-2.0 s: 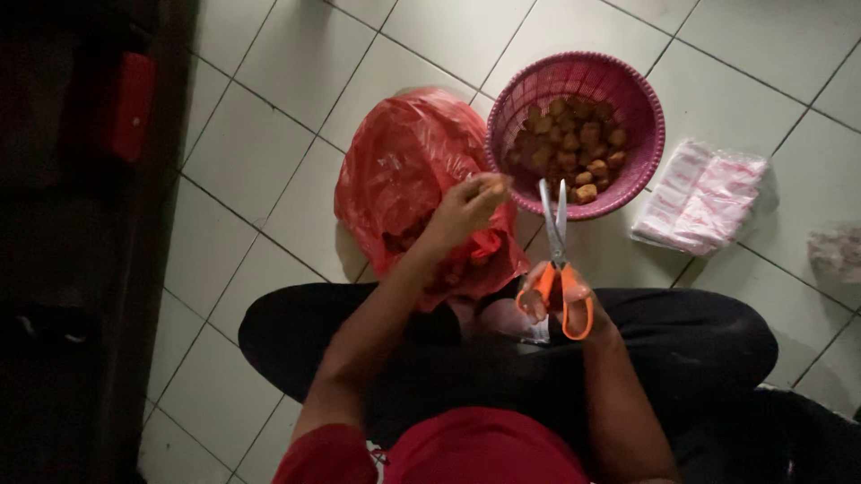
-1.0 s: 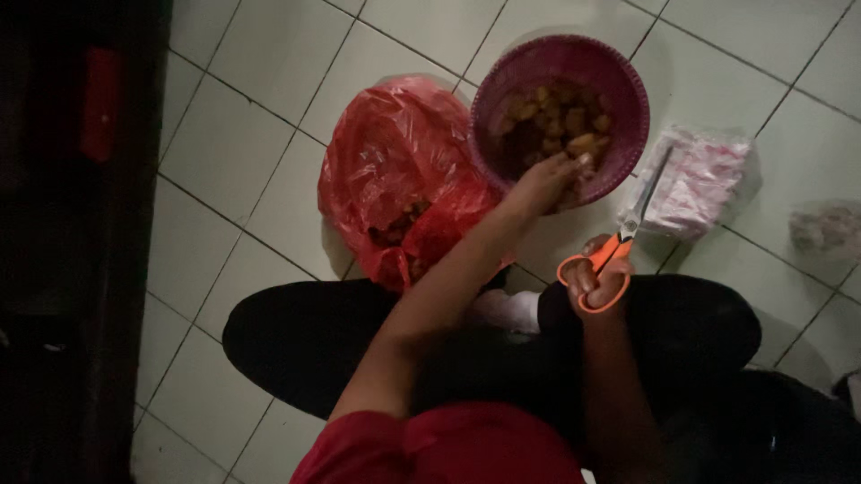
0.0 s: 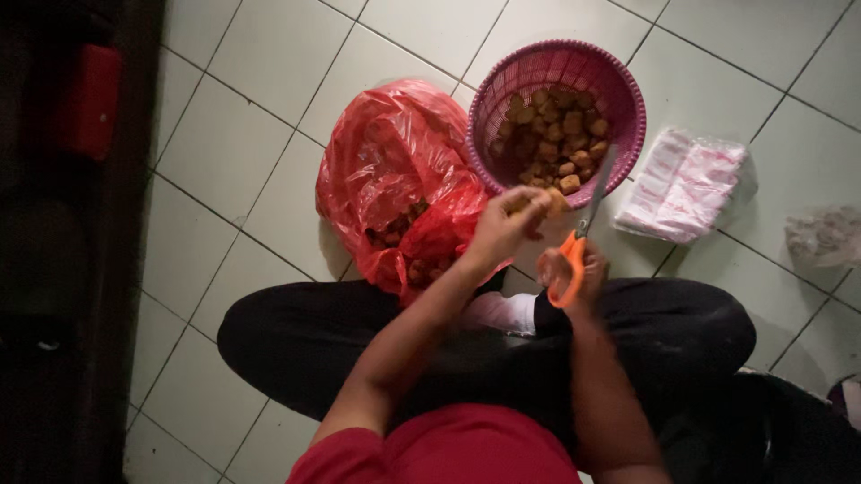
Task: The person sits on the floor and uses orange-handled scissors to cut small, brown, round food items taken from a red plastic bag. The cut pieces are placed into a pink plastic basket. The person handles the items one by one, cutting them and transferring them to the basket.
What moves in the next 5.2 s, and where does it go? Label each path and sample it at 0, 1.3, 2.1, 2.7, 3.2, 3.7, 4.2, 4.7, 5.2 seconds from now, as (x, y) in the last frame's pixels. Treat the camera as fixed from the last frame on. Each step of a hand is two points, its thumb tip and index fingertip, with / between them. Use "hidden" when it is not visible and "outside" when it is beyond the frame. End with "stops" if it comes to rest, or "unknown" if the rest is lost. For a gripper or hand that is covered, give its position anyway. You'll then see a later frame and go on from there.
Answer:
orange-handled scissors: (581, 231) (637, 234) (540, 260) (551, 266) (623, 236) (538, 260) (541, 262) (603, 248) (583, 257)
brown food piece: hidden (589, 196) (513, 165) (544, 214) hidden hidden hidden hidden hidden
brown food piece: hidden hidden hidden hidden (572, 196) (514, 163) (527, 196) (562, 137) hidden
left hand: (544, 200)/(552, 199) (604, 197)/(605, 182) (505, 165)/(518, 166) (540, 224)/(545, 222) (573, 167)/(590, 166) (506, 158)/(513, 141) (529, 201)/(529, 171) (550, 196)/(554, 141) (461, 283)/(455, 254)
right hand: (554, 250)/(559, 254) (606, 244)/(599, 239) (578, 300)/(516, 284) (582, 308)/(521, 294) (637, 271)/(589, 259) (569, 287)/(512, 281) (550, 294)/(523, 287) (621, 292)/(577, 267) (603, 301)/(560, 281)

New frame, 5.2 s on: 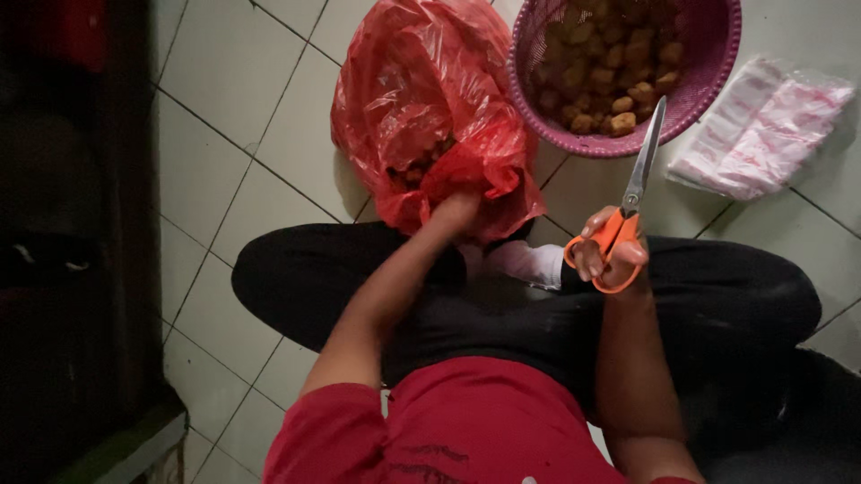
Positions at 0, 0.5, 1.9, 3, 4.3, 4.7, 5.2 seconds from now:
orange-handled scissors: (630, 203) (626, 193) (574, 210) (603, 196) (615, 190) (638, 184) (583, 208)
brown food piece: hidden hidden hidden (582, 102) (573, 137) hidden hidden
brown food piece: hidden hidden hidden hidden hidden (610, 130) (570, 91)
left hand: (486, 220)/(482, 189) (499, 214)/(499, 186) (554, 155)/(564, 155) (571, 100)/(584, 96) (567, 140)/(574, 144) (613, 112)/(621, 101) (562, 91)/(571, 58)
right hand: (645, 253)/(598, 228) (637, 241)/(595, 217) (602, 250)/(557, 226) (625, 239)/(567, 213) (601, 229)/(581, 211) (649, 220)/(602, 203) (613, 245)/(550, 230)

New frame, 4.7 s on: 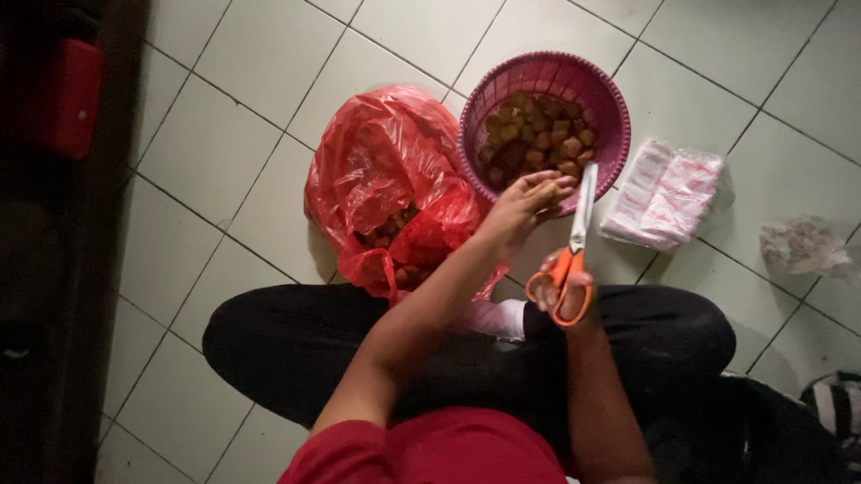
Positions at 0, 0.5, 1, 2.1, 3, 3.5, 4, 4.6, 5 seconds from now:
orange-handled scissors: (576, 245) (531, 264) (556, 249) (591, 242) (520, 270) (520, 264) (565, 244) (549, 243) (549, 245)
brown food piece: (548, 202) (509, 171) (517, 197) hidden hidden hidden hidden hidden hidden
brown food piece: hidden hidden hidden hidden (483, 179) (510, 222) (550, 159) hidden hidden
left hand: (547, 187)/(553, 179) (501, 170)/(506, 146) (518, 199)/(512, 167) (409, 238)/(398, 233) (472, 173)/(491, 176) (510, 233)/(516, 226) (532, 169)/(507, 134) (428, 235)/(410, 223) (408, 235)/(391, 228)
right hand: (589, 275)/(549, 263) (559, 293)/(506, 287) (553, 276)/(533, 268) (599, 277)/(566, 272) (551, 302)/(499, 301) (531, 303)/(506, 295) (568, 277)/(544, 262) (551, 275)/(523, 268) (550, 273)/(526, 272)

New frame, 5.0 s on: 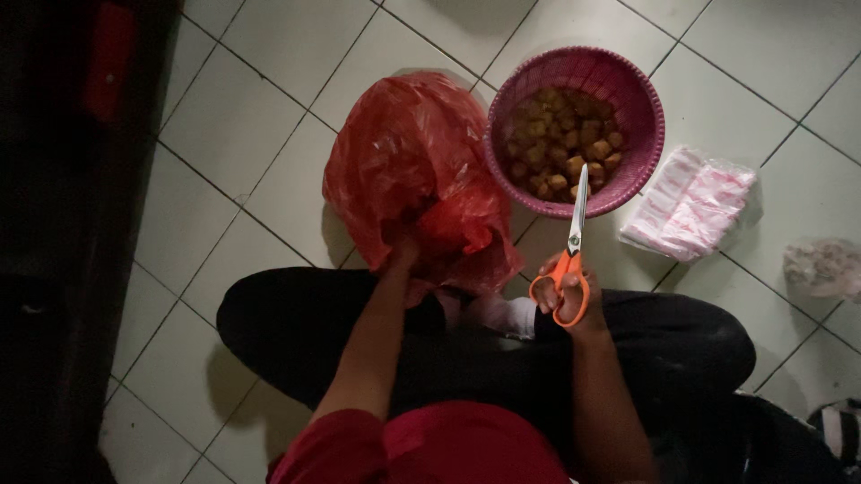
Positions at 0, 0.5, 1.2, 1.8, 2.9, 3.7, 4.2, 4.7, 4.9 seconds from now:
orange-handled scissors: (573, 246) (576, 243) (563, 250) (558, 263) (607, 247) (601, 246) (591, 235) (574, 224) (583, 222)
brown food piece: hidden hidden (497, 211) (542, 166) (571, 136) hidden hidden hidden hidden
left hand: (425, 224)/(408, 216) (412, 222)/(397, 216) (502, 220)/(509, 208) (534, 165)/(547, 164) (556, 160)/(550, 139) (411, 216)/(400, 234) (411, 214)/(401, 223) (498, 209)/(497, 205) (566, 225)/(565, 214)
right hand: (573, 274)/(547, 271) (570, 270)/(547, 269) (577, 283)/(536, 273) (589, 302)/(523, 291) (620, 285)/(584, 265) (612, 281)/(574, 267) (598, 266)/(566, 257) (553, 244)/(550, 247) (564, 243)/(561, 234)

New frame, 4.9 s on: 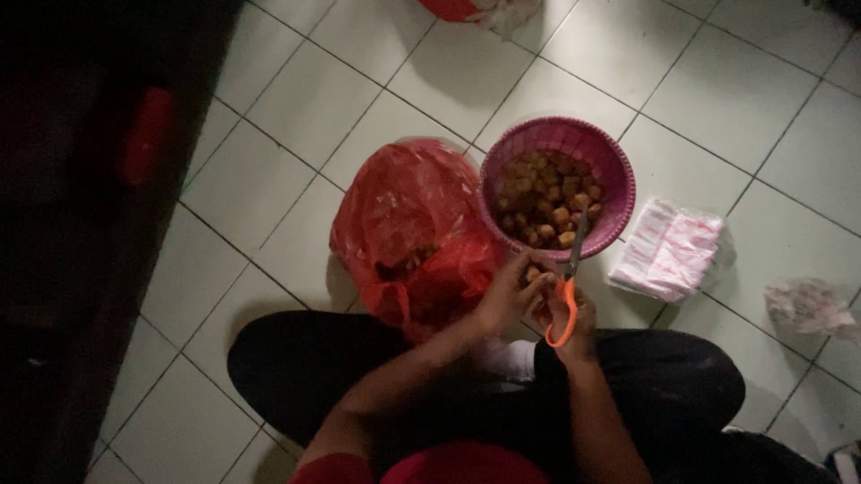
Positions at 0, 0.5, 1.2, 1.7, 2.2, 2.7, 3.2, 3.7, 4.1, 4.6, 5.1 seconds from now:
orange-handled scissors: (569, 273) (573, 283) (563, 297) (599, 277) (545, 297) (552, 302) (606, 285) (604, 284) (604, 281) (585, 278) (565, 302)
brown food piece: (535, 276) (541, 233) (557, 255) hidden hidden hidden hidden hidden hidden hidden hidden
brown food piece: hidden hidden hidden hidden (512, 210) (541, 241) (548, 216) hidden hidden hidden hidden
left hand: (553, 275)/(552, 265) (537, 233)/(539, 241) (547, 268)/(547, 274) (581, 265)/(593, 254) (502, 205)/(515, 207) (535, 238)/(537, 252) (561, 220)/(530, 193) (411, 270)/(399, 272) (411, 282)/(402, 282) (468, 282)/(467, 282) (535, 203)/(546, 203)
right hand: (554, 292)/(550, 284) (573, 307)/(548, 294) (588, 338)/(530, 321) (597, 287)/(578, 280) (566, 334)/(521, 315) (572, 337)/(524, 321) (615, 315)/(583, 297) (625, 323)/(580, 303) (621, 312)/(587, 299) (586, 314)/(579, 306) (584, 335)/(539, 322)

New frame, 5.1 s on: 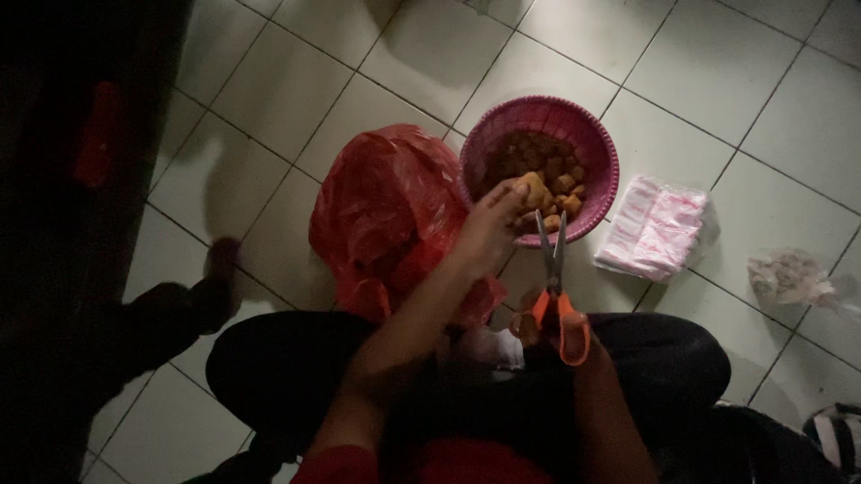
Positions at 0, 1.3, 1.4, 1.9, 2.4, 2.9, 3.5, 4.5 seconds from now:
orange-handled scissors: (554, 285) (585, 271) (585, 272) (577, 269) (553, 270) (536, 294) (562, 283) (573, 275)
brown food piece: hidden hidden hidden hidden hidden (501, 213) (502, 241) hidden
left hand: (520, 185)/(532, 184) (486, 222)/(471, 202) (433, 243)/(416, 226) (404, 269)/(389, 260) (477, 259)/(477, 256) (493, 214)/(510, 195) (503, 240)/(501, 227) (412, 268)/(393, 261)
right hand: (575, 317)/(529, 307) (585, 297)/(556, 291) (591, 294)/(558, 287) (583, 297)/(553, 289) (560, 298)/(534, 290) (560, 315)/(522, 328) (585, 308)/(547, 296) (581, 298)/(551, 295)

